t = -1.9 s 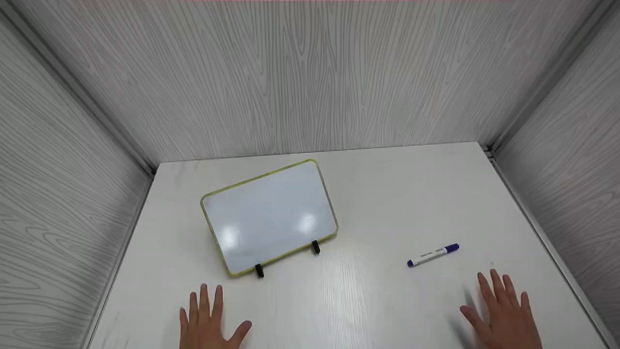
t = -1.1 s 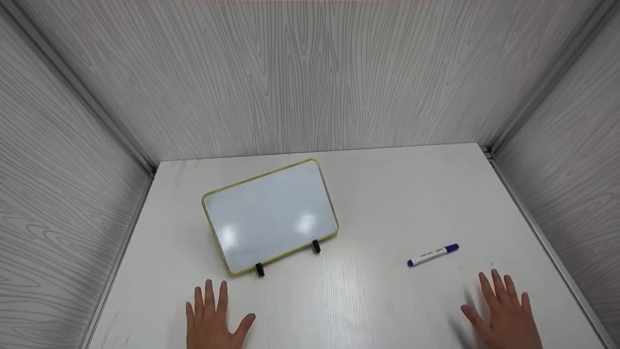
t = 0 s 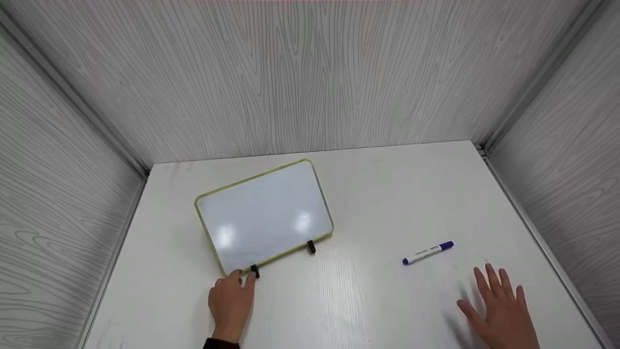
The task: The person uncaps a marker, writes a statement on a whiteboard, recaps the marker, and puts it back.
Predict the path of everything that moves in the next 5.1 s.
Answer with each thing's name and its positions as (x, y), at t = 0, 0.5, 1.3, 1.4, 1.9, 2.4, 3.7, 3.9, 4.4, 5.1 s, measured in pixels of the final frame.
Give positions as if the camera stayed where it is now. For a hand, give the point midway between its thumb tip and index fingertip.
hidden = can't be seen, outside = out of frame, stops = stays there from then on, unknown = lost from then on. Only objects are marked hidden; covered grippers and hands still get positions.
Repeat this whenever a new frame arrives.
yellow-framed whiteboard on stand: (264, 216) (265, 216) (265, 216) (265, 216) (273, 219) (282, 223) (311, 236) (314, 238) (321, 242) (330, 249)
left hand: (245, 270) (255, 275) (252, 275) (252, 275) (258, 278) (264, 280) (279, 291) (281, 293) (286, 297) (293, 304)

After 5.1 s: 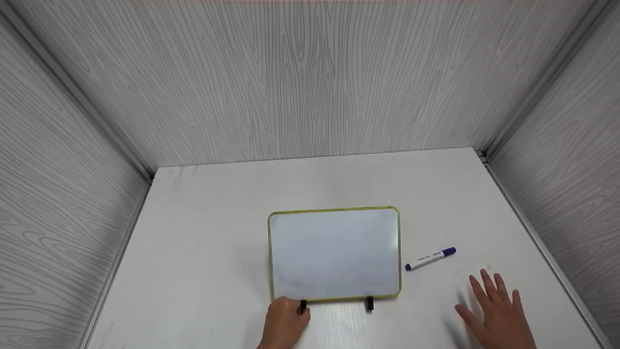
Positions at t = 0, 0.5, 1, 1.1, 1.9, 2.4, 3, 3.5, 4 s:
white and purple marker: (430, 259) (430, 259) (430, 259) (430, 259) (431, 260) (437, 268) (440, 269) (426, 281) (391, 302)
purple marker cap: (449, 251) (449, 251) (449, 251) (449, 251) (450, 250) hidden hidden (424, 306) (362, 304)
left hand: (297, 308) (300, 311) (304, 314) (304, 313) (305, 315) (306, 315) (309, 315) (312, 314) (348, 309)
right hand: (458, 286) (455, 283) (454, 278) (452, 276) (419, 260) (427, 263) (434, 267) (419, 266) (397, 294)

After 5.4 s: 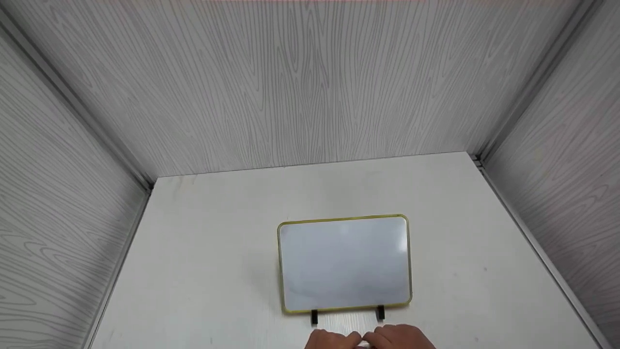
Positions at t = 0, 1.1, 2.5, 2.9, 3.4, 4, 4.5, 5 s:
white and purple marker: (384, 341) (389, 336) (389, 314) (382, 305) (361, 288) (323, 276) (308, 269) (306, 265)
left hand: (357, 347) (359, 339) (348, 347) (317, 295) (277, 259) stops
right hand: (357, 345) (376, 322) (374, 304) (366, 297) (345, 281) (306, 269) (293, 262) (291, 258)

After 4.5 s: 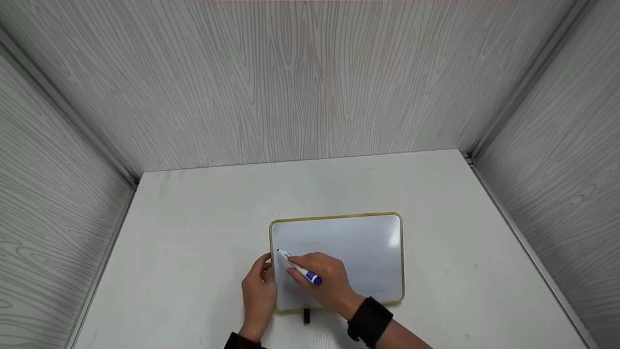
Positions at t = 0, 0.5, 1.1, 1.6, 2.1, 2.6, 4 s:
white and purple marker: (300, 268) (298, 264) (299, 269) (300, 283) (299, 288) (299, 276) (305, 264)
right hand: (285, 261) (282, 257) (284, 262) (283, 277) (284, 281) (283, 270) (290, 259)

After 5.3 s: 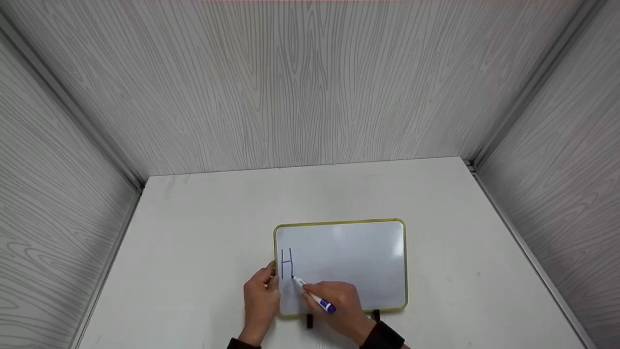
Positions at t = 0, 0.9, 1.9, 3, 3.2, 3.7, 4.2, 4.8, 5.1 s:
white and purple marker: (314, 296) (322, 282) (321, 293) (331, 266) (331, 265) (329, 278) (331, 291) (339, 271) (338, 263)
right hand: (299, 287) (307, 275) (306, 285) (315, 257) (316, 256) (315, 270) (316, 281) (325, 261) (324, 254)

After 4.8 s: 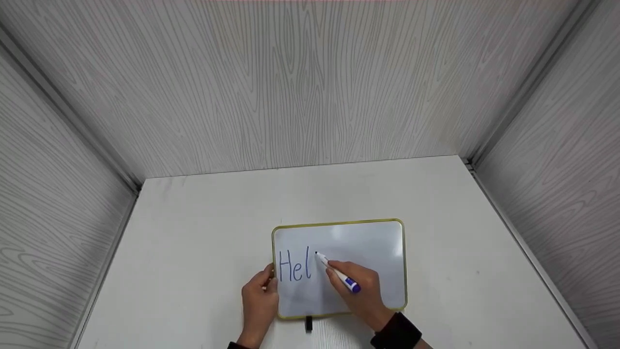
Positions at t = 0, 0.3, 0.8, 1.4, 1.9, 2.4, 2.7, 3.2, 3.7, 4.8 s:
white and purple marker: (338, 272) (337, 265) (338, 278) (338, 294) (345, 288) (346, 278) (345, 285) (349, 284) (347, 277) (363, 281)
right hand: (324, 263) (323, 256) (323, 269) (324, 284) (332, 279) (332, 268) (330, 274) (336, 275) (333, 267) (351, 271)

